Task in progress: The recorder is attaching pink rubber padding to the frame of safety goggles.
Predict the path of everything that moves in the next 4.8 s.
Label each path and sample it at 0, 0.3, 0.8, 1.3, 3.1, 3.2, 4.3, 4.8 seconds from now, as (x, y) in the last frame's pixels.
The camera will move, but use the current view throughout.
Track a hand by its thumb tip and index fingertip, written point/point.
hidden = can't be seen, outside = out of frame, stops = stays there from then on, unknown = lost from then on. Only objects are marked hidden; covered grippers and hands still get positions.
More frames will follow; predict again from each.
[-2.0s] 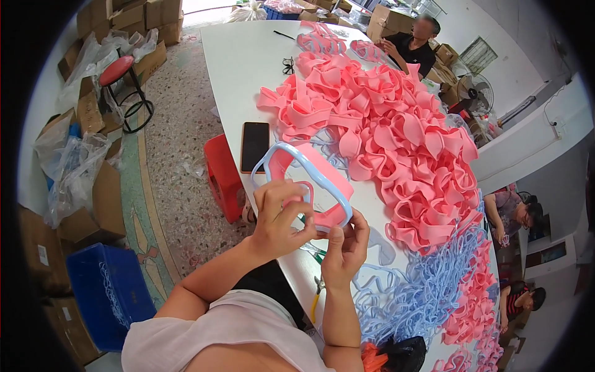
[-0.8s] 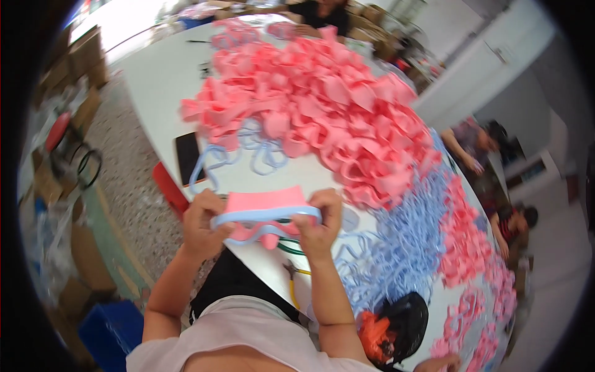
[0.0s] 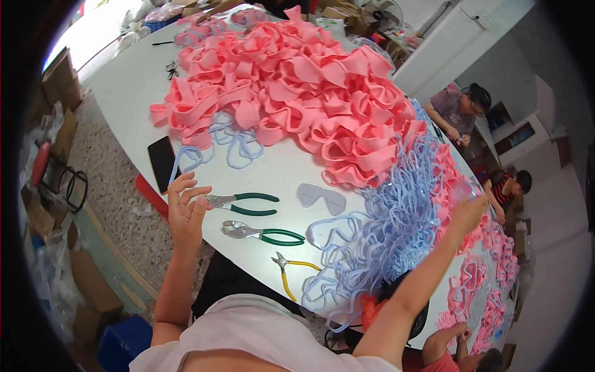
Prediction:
thin light blue goggle rim: (189, 162) (187, 168) (185, 171) (192, 169) (255, 212) stops
left hand: (200, 196)/(194, 179) (179, 203)/(175, 193) (173, 212)/(167, 202) (181, 198)/(180, 185) (221, 198)/(219, 190) (221, 197)/(219, 190) (216, 203)/(217, 191) (221, 209)/(223, 195)
right hand: (468, 192)/(478, 197) (456, 207)/(463, 204) (216, 177)/(220, 169) (195, 182)/(200, 180) (276, 218)/(279, 202) (276, 218)/(278, 203) (262, 211)/(267, 202) (269, 208)/(267, 196)

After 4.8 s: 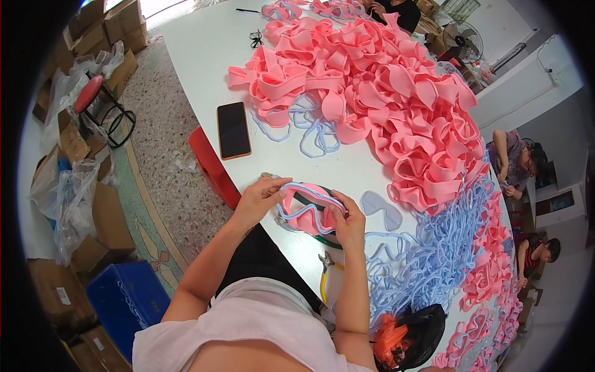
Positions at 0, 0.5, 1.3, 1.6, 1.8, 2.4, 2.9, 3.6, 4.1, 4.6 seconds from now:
thin light blue goggle rim: (311, 206) (309, 206) (317, 201) (321, 208) (321, 206) (324, 212) (331, 219) (318, 213) (315, 215) (321, 229)
pink rubber goggle padding: (309, 207) (308, 208) (318, 204) (321, 211) (322, 210) (325, 215) (331, 222) (318, 215) (315, 222) (321, 235)
left hand: (284, 193)/(289, 179) (286, 187)/(292, 181) (283, 179)/(288, 170) (286, 183)/(294, 173) (286, 184)/(295, 173) (289, 188)/(298, 177) (296, 197)/(303, 186) (280, 190)/(287, 179) (291, 206)/(295, 192) (306, 251)/(311, 203)
right hand: (332, 205)/(333, 193) (332, 206)/(333, 196) (354, 232)/(335, 198) (321, 244)/(332, 202) (313, 240)/(321, 199) (307, 242)/(316, 203) (341, 228)/(331, 203) (353, 248)/(344, 202) (345, 215)/(348, 200) (336, 223)/(340, 213)

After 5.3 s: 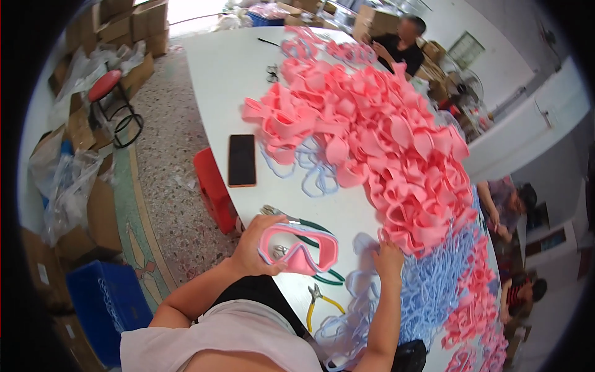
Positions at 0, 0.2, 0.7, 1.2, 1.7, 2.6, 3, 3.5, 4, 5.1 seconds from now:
thin light blue goggle rim: (298, 243) (294, 243) (310, 246) (311, 247) (311, 249) (314, 248) (312, 240) (319, 239) (317, 224) (306, 234)
pink rubber goggle padding: (299, 249) (297, 248) (312, 252) (313, 253) (313, 255) (313, 252) (311, 245) (319, 243) (316, 229) (305, 241)
clear goggle lens: (370, 251) (368, 252) (311, 247) (311, 249) (311, 250) (315, 247) (312, 237) (317, 237) (318, 224) (309, 237)
left hand: (286, 263)/(280, 216) (283, 262)/(280, 216) (305, 273)/(293, 220) (309, 281)/(294, 232) (308, 283)/(295, 256) (304, 282)/(300, 228) (310, 246)/(314, 234) (288, 228)/(296, 217) (291, 224)/(296, 195) (288, 254)/(299, 221)
right hand: (375, 252)/(382, 245) (384, 245)/(389, 241) (332, 258)/(328, 233) (329, 265)/(324, 238) (327, 266)/(320, 241) (329, 255)/(329, 239) (326, 243)/(328, 231) (335, 244)/(339, 233) (348, 244)/(354, 228) (339, 269)/(347, 248)

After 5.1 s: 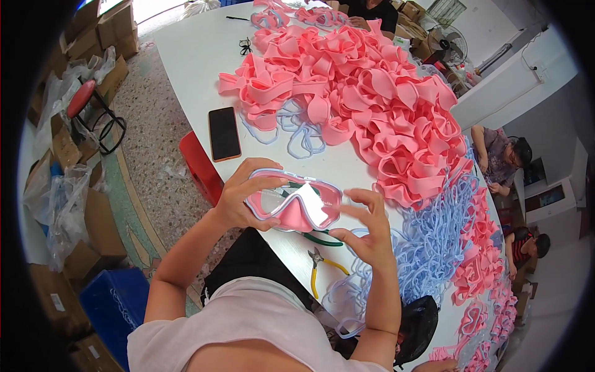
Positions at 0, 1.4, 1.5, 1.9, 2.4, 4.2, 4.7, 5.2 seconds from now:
thin light blue goggle rim: (294, 195) (269, 192) (267, 191) (264, 193) (260, 194) (274, 211) (273, 225) (281, 224)
pink rubber goggle padding: (294, 202) (269, 198) (267, 198) (265, 199) (260, 202) (274, 217) (272, 226) (282, 212)
clear goggle lens: (295, 195) (270, 191) (268, 191) (266, 192) (263, 193) (273, 212) hidden hidden
light blue outer goggle frame: hidden hidden hidden hidden (446, 208) (274, 216) (273, 231) (282, 229)
left hand: (279, 218)/(284, 182) (259, 210)/(252, 177) (254, 210)/(248, 176) (250, 212)/(244, 178) (247, 213)/(241, 180) (273, 254)/(255, 200) (277, 262)/(259, 236) (275, 264)/(271, 219)
right hand: (334, 228)/(338, 204) (403, 217)/(406, 212) (390, 223)/(391, 218) (378, 234)/(380, 228) (439, 214)/(444, 211) (299, 205)/(295, 193) (293, 230)/(282, 206) (301, 231)/(295, 209)

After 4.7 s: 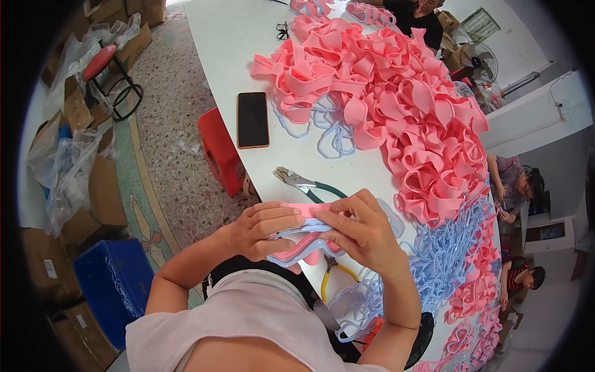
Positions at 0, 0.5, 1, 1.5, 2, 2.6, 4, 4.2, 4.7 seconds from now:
thin light blue goggle rim: (303, 232) (312, 232) (312, 230) (298, 202) (276, 199) (275, 209) (280, 211) (275, 203) (277, 193)
pink rubber goggle padding: (302, 232) (314, 220) (312, 220) (300, 195) (277, 192) (277, 199) (273, 202) (268, 194) (276, 185)
light blue outer goggle frame: (303, 238) (312, 236) (312, 232) (298, 207) (276, 203) (275, 212) (280, 214) (275, 205) (277, 196)
green-handled slip-joint pliers: (329, 235) (329, 235) (329, 235) (329, 235) (329, 227) (348, 206) (336, 208) (334, 199) (373, 196)
left hand: (299, 267)/(288, 242) (297, 269)/(304, 226) (301, 237)/(306, 219) (283, 211)/(283, 198) (259, 204)/(258, 189) (268, 216)/(270, 201) (271, 213)/(271, 207) (268, 204)/(267, 198) (259, 190)/(253, 174)
right hand: (323, 239)/(318, 214) (331, 241)/(330, 218) (327, 241)/(329, 219) (350, 221)/(360, 202) (342, 239)/(344, 226) (372, 204)/(371, 186) (354, 199)/(359, 196) (354, 191)/(358, 187) (397, 188)/(400, 180)

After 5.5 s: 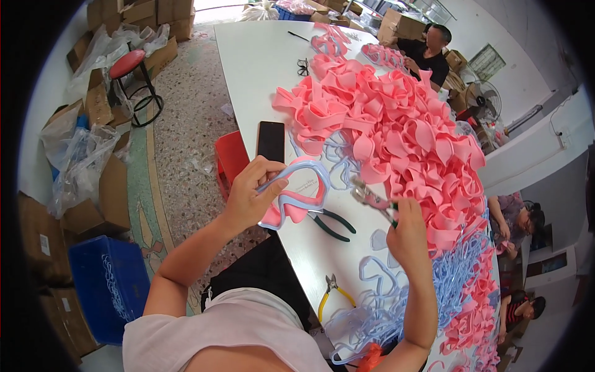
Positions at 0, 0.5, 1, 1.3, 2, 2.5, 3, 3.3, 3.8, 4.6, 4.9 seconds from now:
thin light blue goggle rim: (292, 193) (299, 192) (291, 183) (302, 190) (328, 224) (326, 239) (327, 227) (327, 226) (331, 211) (334, 198) (329, 207)
pink rubber goggle padding: (293, 194) (300, 191) (296, 186) (307, 192) (331, 219) (330, 230) (329, 224) (329, 228) (332, 211) (334, 197) (330, 206)
clear goggle lens: (295, 186) (302, 186) (294, 176) (305, 183) hidden hidden hidden hidden (332, 209) (333, 194) (328, 202)
light blue outer goggle frame: (292, 193) (299, 192) (289, 183) (300, 190) (327, 224) (326, 239) (326, 226) (326, 225) (331, 211) (334, 199) (329, 208)
green-handled slip-joint pliers: (384, 206) (373, 215) (340, 249) (330, 247) stops
left hand: (287, 185)/(286, 173) (289, 187)/(291, 164) (277, 164)/(281, 151) (290, 171)/(293, 157) (326, 231)/(325, 199) (324, 246)/(332, 226) (324, 228)/(329, 211) (328, 218)/(330, 206) (322, 209)/(320, 193) (307, 193)/(304, 169) (307, 190)/(307, 170)
right hand: (396, 222)/(394, 204) (389, 231)/(387, 206) (355, 254)/(357, 244) (339, 255)/(345, 244) (345, 229)/(349, 214) (334, 246)/(337, 231) (333, 228)/(337, 217) (335, 219)/(338, 209) (354, 213)/(358, 207) (372, 211)/(371, 206) (364, 220)/(364, 214)

